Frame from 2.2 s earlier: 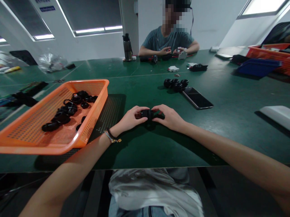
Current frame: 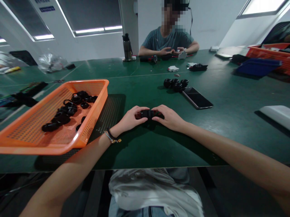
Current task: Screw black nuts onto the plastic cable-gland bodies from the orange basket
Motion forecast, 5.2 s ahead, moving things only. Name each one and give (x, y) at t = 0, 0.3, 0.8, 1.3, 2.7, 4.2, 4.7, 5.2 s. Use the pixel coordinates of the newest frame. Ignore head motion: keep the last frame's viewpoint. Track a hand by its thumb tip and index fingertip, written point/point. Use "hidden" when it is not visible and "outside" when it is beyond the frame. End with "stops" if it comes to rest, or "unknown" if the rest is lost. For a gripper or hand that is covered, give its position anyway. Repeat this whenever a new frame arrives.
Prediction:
left hand: (147, 119)/(149, 111) (147, 119)/(149, 111) (147, 120)/(149, 111) (147, 119)/(149, 110) (147, 119)/(149, 110) (148, 119)/(147, 105) (150, 117)/(149, 113) (152, 120)/(149, 113)

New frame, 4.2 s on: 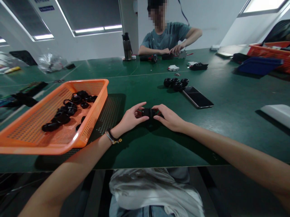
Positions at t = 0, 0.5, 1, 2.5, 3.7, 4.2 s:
left hand: (148, 119)/(147, 105) (150, 116)/(149, 113) (152, 119)/(149, 112) (154, 118)/(151, 118) (152, 122)/(150, 111) (153, 119)/(152, 113)

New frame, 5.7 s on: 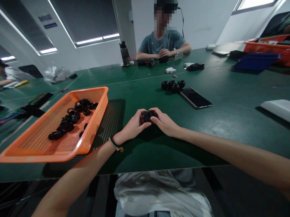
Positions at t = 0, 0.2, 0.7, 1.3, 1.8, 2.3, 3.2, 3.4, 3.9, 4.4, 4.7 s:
black plastic cable gland with nut: (148, 116) (148, 115) (145, 110) (146, 112) stops
left hand: (151, 122)/(148, 113) (140, 109)/(145, 122) (140, 104)/(143, 113) (139, 105)/(145, 115) (141, 106)/(144, 111) (140, 105)/(147, 116) (139, 107)/(143, 113) (139, 107)/(143, 112) (142, 103)/(147, 114) (139, 106)/(144, 117) (139, 107)/(143, 113)
right hand: (148, 117)/(147, 114) (147, 118)/(146, 112) (146, 103)/(145, 107) (150, 104)/(148, 110) (151, 104)/(150, 111) (147, 109)/(146, 110) (150, 107)/(149, 111) stops

